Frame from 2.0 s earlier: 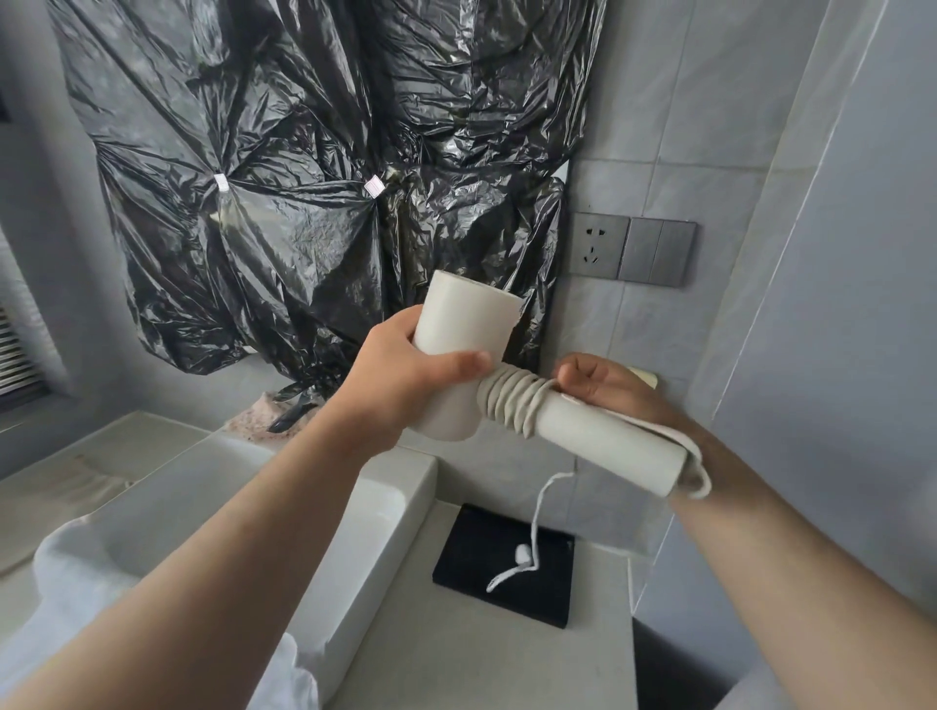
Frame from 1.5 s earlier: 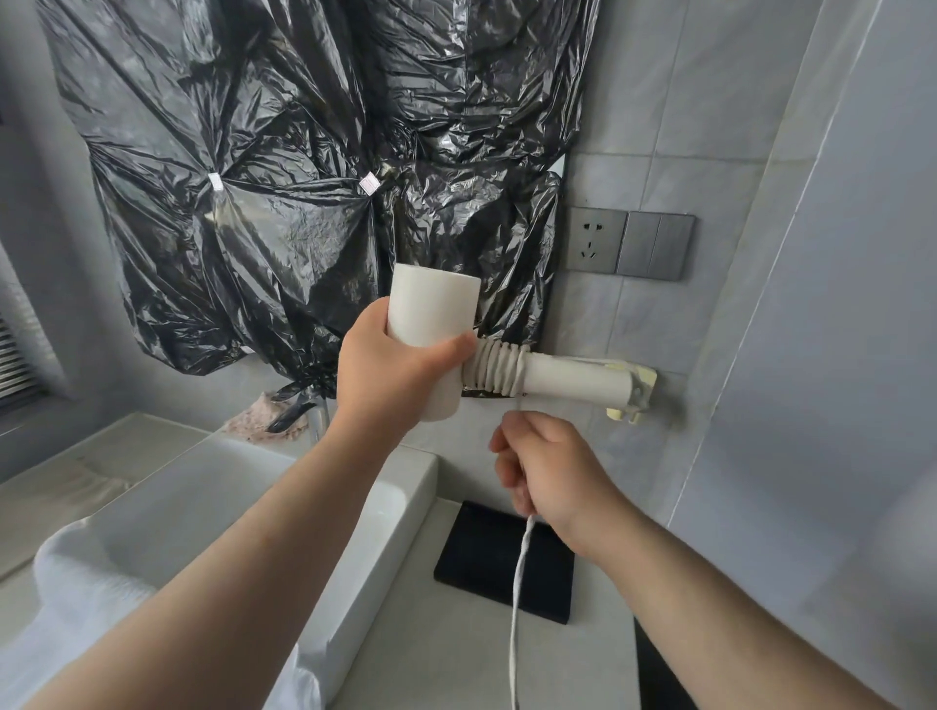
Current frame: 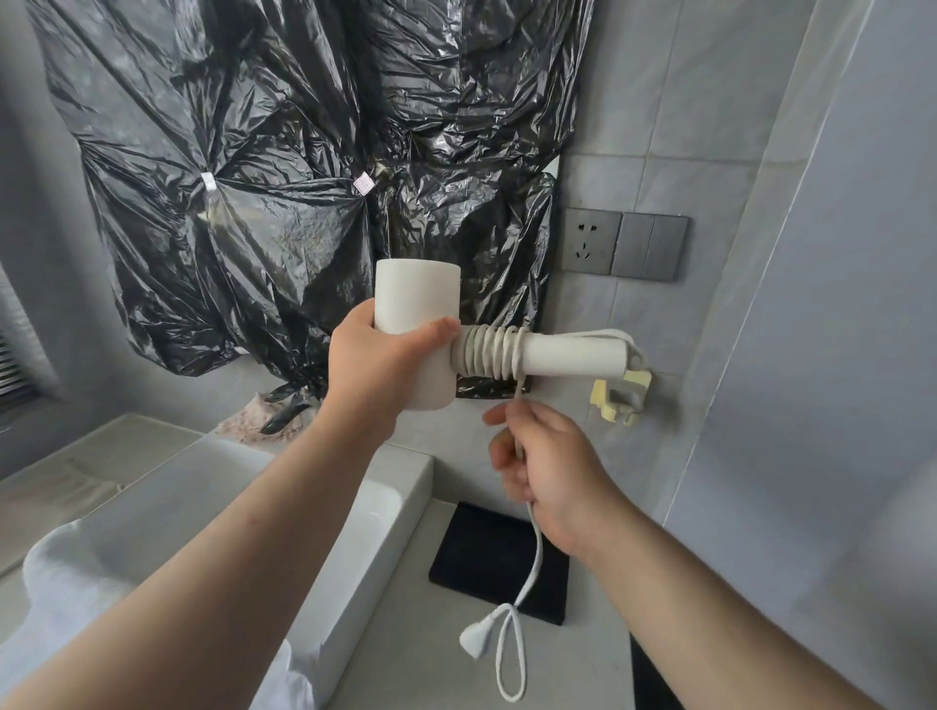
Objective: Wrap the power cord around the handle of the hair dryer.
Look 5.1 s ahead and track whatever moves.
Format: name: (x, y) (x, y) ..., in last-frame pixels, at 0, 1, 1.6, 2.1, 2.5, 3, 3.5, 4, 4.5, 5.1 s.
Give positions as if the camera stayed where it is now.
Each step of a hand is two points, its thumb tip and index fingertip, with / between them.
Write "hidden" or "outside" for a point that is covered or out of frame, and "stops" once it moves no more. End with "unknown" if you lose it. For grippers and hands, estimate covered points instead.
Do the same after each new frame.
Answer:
white hair dryer with cord: (461, 348) (487, 393) (478, 411) (485, 407) (464, 390) (446, 382) (464, 400) (451, 379) (429, 424) (427, 548)
left hand: (455, 322)/(423, 314) (490, 376)/(454, 318) (478, 388)/(447, 357) (476, 380)/(453, 353) (456, 364)/(433, 356) (448, 370)/(405, 327) (465, 388)/(440, 319) (441, 354)/(423, 341) (411, 402)/(388, 404) (438, 561)/(443, 483)
right hand: (510, 405)/(489, 421) (545, 394)/(529, 400) (535, 388)/(526, 398) (553, 408)/(548, 408) (533, 439)/(525, 412) (518, 424)/(540, 452) (515, 426)/(558, 425) (536, 414)/(530, 395) (502, 398)/(494, 406) (435, 506)/(439, 501)

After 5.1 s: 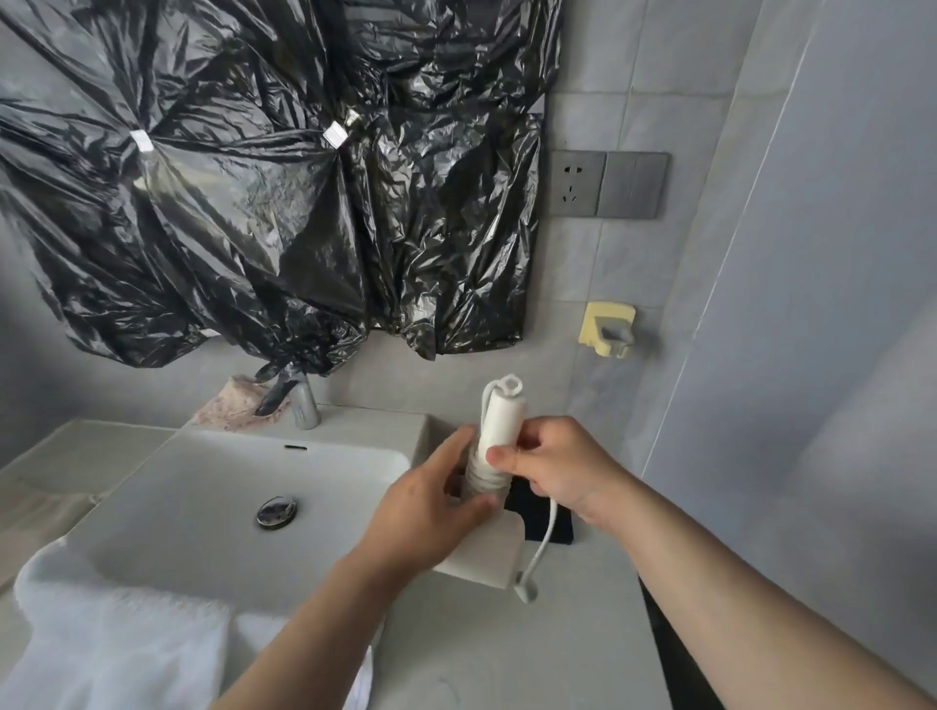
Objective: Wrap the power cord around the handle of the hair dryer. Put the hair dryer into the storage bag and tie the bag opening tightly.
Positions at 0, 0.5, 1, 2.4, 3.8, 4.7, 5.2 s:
white hair dryer with cord: (488, 490) (489, 605) (491, 693) outside outside outside outside
left hand: (502, 500)/(490, 430) (494, 602)/(500, 570) (492, 678)/(496, 641) outside outside outside outside
right hand: (487, 452)/(488, 447) (511, 580)/(498, 566) outside/(553, 709) outside/(478, 697) outside outside outside/(477, 697)

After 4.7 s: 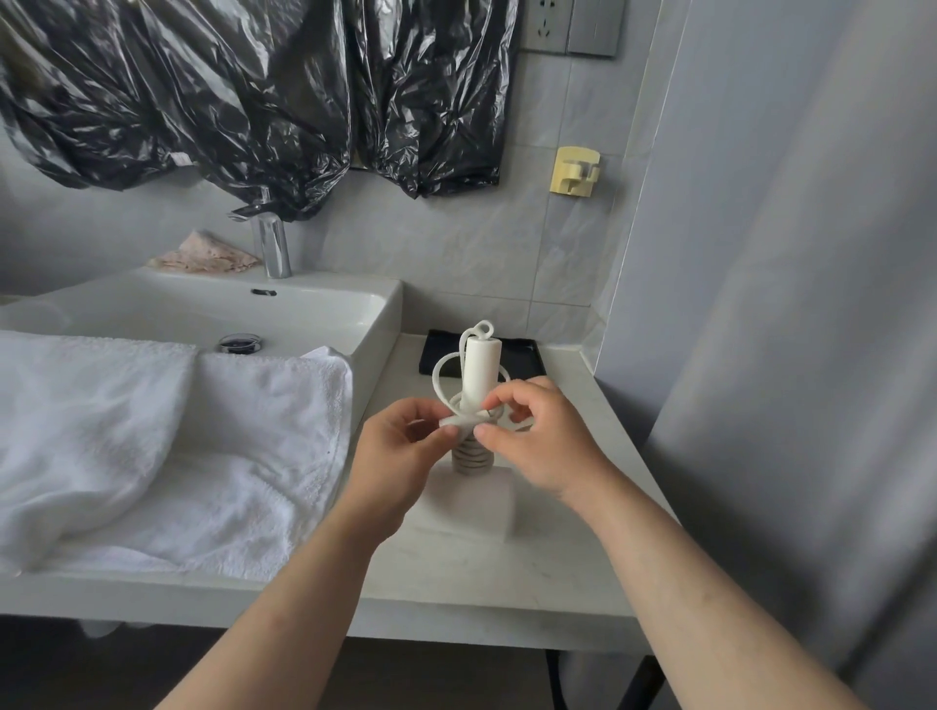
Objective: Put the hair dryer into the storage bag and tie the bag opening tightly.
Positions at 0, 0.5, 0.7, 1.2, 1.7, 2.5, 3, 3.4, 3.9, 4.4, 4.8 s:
white hair dryer with cord: (471, 461) (474, 463) (474, 465) (478, 470) (482, 471) (511, 462) (536, 438) (542, 438) (543, 439) (517, 444) (523, 449)
left hand: (457, 432)/(457, 423) (470, 446)/(474, 439) (449, 458)/(455, 451) (464, 471)/(442, 484) (455, 486)/(436, 508) (468, 485)/(453, 491) (473, 436)/(459, 444) (474, 427)/(454, 442) (470, 403)/(460, 417) (456, 401)/(470, 416) (466, 395)/(477, 410)
right hand: (476, 429)/(483, 414) (464, 429)/(472, 366) (458, 416)/(467, 388) (461, 398)/(468, 393) (466, 411)/(481, 399) (535, 406)/(548, 414) (581, 413)/(572, 385) (601, 400)/(578, 396) (606, 426)/(584, 421) (608, 436)/(573, 435) (566, 523)/(589, 434)

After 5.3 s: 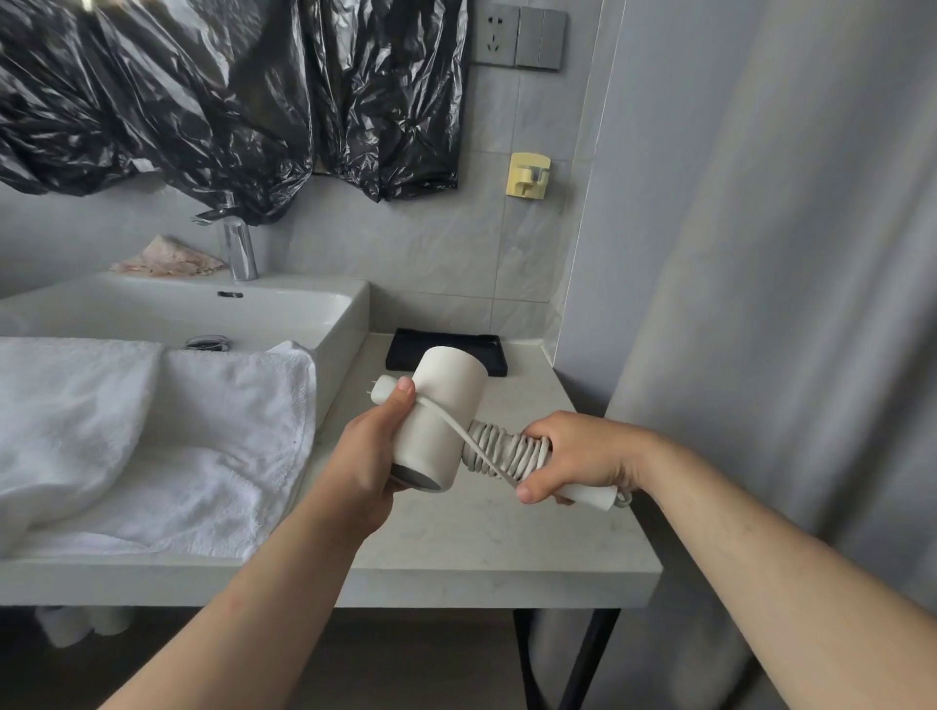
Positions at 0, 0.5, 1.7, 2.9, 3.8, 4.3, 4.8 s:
white hair dryer with cord: (471, 439) (465, 456) (424, 296) (266, 197) outside outside outside
left hand: (414, 381)/(437, 403) (406, 383)/(431, 410) (389, 243)/(399, 309) (279, 160)/(246, 157) outside outside outside
right hand: (518, 501)/(522, 478) (492, 505)/(502, 496) (395, 268)/(419, 259) (272, 140)/(306, 196) outside outside outside

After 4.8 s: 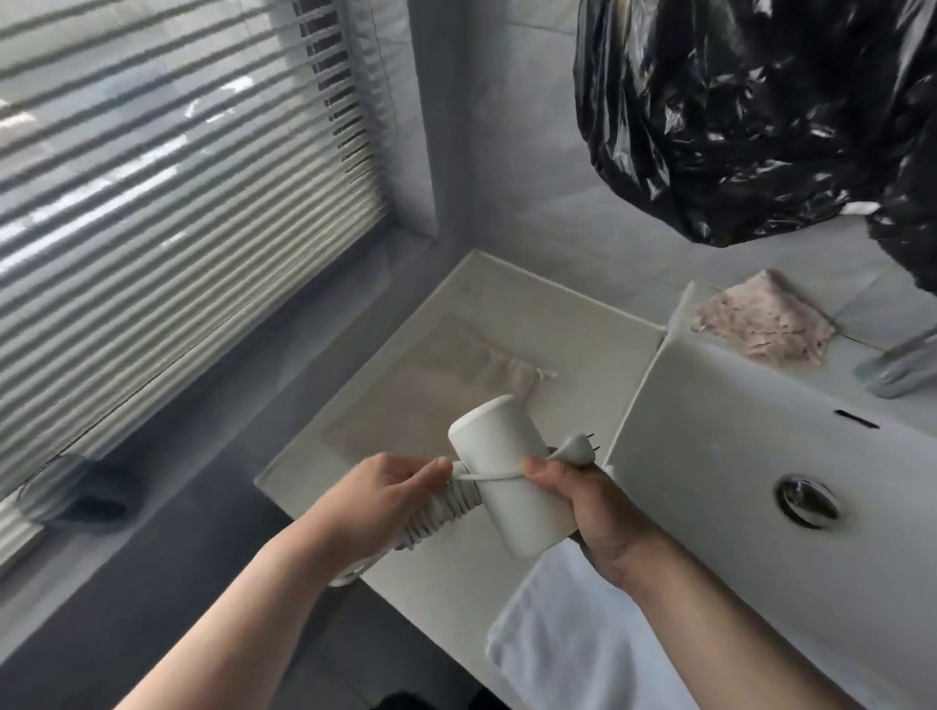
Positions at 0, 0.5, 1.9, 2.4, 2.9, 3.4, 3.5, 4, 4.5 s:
white hair dryer with cord: (480, 489) (521, 378) (531, 406) (460, 396) (451, 395) (455, 414) (457, 413) (428, 400) (428, 400)
beige drawstring storage bag: (425, 398) (425, 398) (429, 376) (418, 366) (415, 371) (417, 373) (419, 374) (422, 378) (447, 368)
left hand: (449, 456)/(442, 504) (434, 431)/(423, 407) (472, 455)/(453, 457) (456, 407)/(440, 414) (457, 431)/(439, 432) (451, 443)/(442, 443) (452, 446)/(444, 449) (416, 448)/(397, 449) (412, 447)/(411, 436)
right hand: (524, 470)/(513, 470) (591, 426)/(584, 437) (626, 493)/(635, 493) (521, 445)/(539, 465) (479, 427)/(467, 432) (506, 461)/(515, 457) (494, 457)/(505, 448) (527, 442)/(541, 407) (486, 491)/(485, 494)

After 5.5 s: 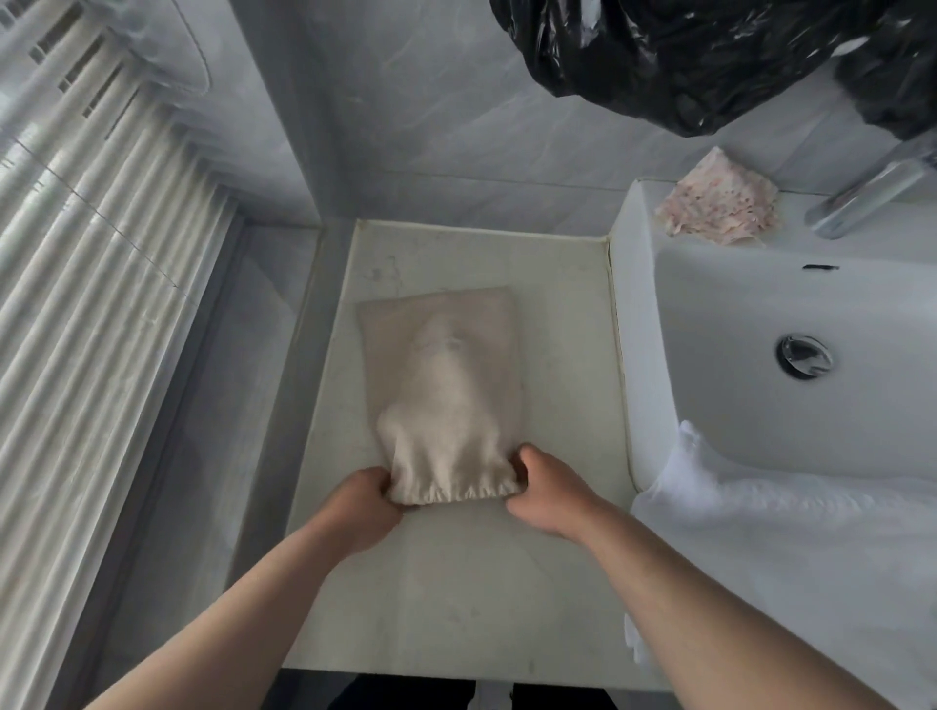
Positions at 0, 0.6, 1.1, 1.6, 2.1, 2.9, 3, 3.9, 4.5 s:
beige drawstring storage bag: (444, 395) (451, 395) (455, 400) (455, 396) (452, 400) (466, 395) (466, 391) (471, 459) (612, 529)
left hand: (405, 509)/(398, 508) (439, 449)/(422, 462) (390, 506)/(375, 511) (342, 497)/(338, 509) (397, 510)/(395, 520) (428, 447)/(421, 398) (458, 460)/(459, 406) (424, 419)/(412, 418) (517, 437)/(526, 438)
right hand: (511, 493)/(510, 480) (495, 440)/(498, 470) (550, 504)/(545, 512) (614, 496)/(617, 515) (534, 503)/(549, 522) (596, 506)/(592, 481) (571, 503)/(577, 476) (546, 453)/(551, 452) (762, 606)/(714, 568)

